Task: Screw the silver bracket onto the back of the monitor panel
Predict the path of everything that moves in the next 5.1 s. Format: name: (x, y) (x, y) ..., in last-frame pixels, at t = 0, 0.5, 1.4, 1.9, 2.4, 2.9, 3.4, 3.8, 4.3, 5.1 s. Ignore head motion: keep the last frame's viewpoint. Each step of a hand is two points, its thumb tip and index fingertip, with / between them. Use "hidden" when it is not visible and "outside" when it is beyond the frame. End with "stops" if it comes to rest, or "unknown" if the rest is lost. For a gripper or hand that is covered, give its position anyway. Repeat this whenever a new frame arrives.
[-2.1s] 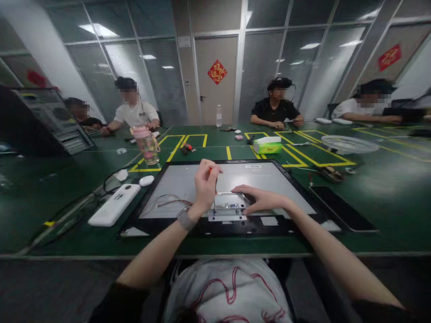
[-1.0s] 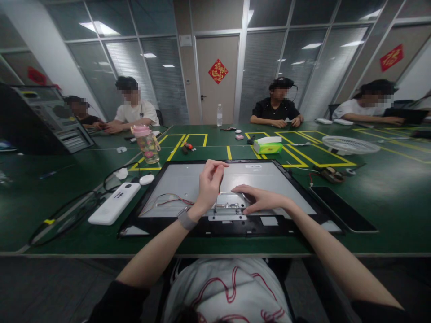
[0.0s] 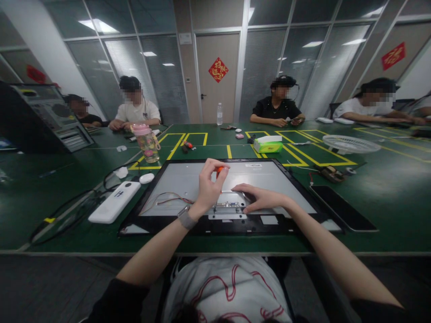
left hand: (227, 167)/(229, 171) (225, 167)/(229, 169) (229, 168)/(229, 169) (220, 164)/(227, 165) (216, 162)/(222, 163) (217, 162)/(221, 165) (221, 163)/(223, 166) (215, 160)/(218, 161) (219, 163)/(223, 165) (212, 158)/(219, 173)

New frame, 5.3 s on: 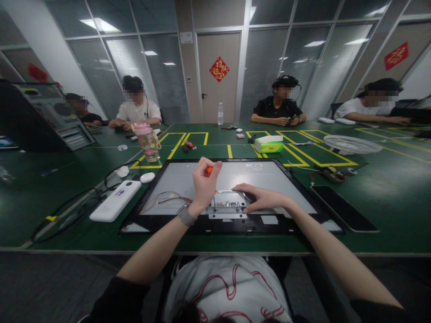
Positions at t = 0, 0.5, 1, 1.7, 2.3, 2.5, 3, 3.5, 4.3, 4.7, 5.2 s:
orange and black screwdriver: (211, 172) (218, 183) stops
left hand: (221, 159)/(216, 173) (222, 161)/(221, 170) (221, 162)/(231, 168) (227, 166)/(231, 169) (230, 174)/(231, 169) (222, 163)/(233, 164) (223, 165)/(232, 167) (229, 176)/(232, 173) (228, 177)/(230, 174) (222, 170)/(231, 169) (223, 171)/(232, 172)

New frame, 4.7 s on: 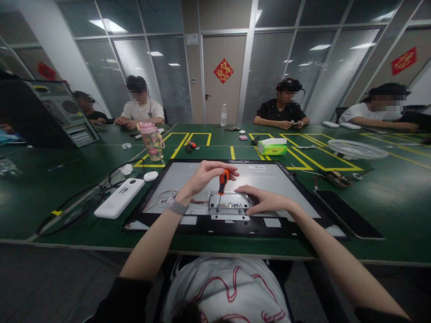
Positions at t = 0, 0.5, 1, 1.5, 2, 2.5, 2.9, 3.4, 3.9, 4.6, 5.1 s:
orange and black screwdriver: (222, 186) (223, 185) (222, 187) (222, 186) (224, 183) (226, 183) (229, 179) (236, 184) (240, 190) (239, 187) (237, 185)
left hand: (226, 171)/(236, 171) (228, 172)/(236, 173) (233, 178)/(235, 174) (231, 172)/(236, 172) (229, 168)/(239, 165) (232, 174)/(238, 160) (234, 167)/(231, 156) (241, 176)/(240, 164) (247, 184)/(247, 184) (244, 177)/(247, 173) (235, 170)/(244, 167)

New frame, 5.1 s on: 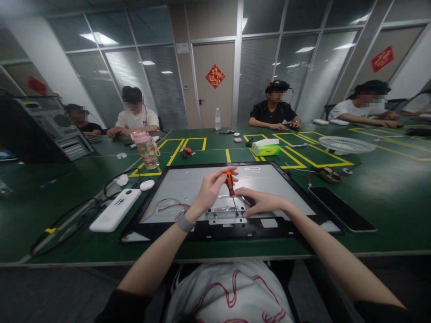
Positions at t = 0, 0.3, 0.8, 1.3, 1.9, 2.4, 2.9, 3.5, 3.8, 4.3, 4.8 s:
left hand: (228, 173)/(237, 170) (224, 170)/(235, 170) (225, 171)/(233, 170) (220, 175)/(231, 172) (223, 178)/(229, 167) (230, 180)/(233, 171) (234, 182)/(231, 171) (230, 180)/(233, 170) (230, 178)/(230, 169) (231, 182)/(235, 173) (233, 184)/(234, 175)

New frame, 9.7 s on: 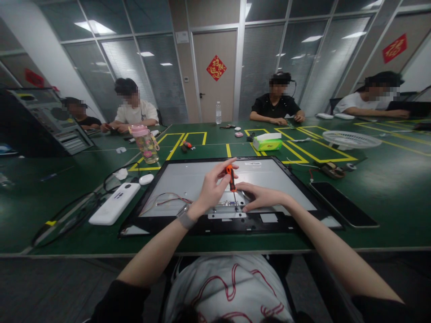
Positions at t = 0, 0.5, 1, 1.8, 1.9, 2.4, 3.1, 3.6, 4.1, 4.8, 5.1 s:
orange and black screwdriver: (232, 184) (233, 183) (210, 178) (206, 184) stops
left hand: (231, 175)/(238, 161) (236, 178)/(238, 163) (215, 168)/(206, 155) (211, 176)/(203, 164) (211, 176)/(203, 164) (207, 176)/(209, 167) (208, 175)/(210, 168) (206, 173)/(208, 171) (202, 168)/(206, 165) (207, 174)/(210, 169) (204, 172)/(207, 167)

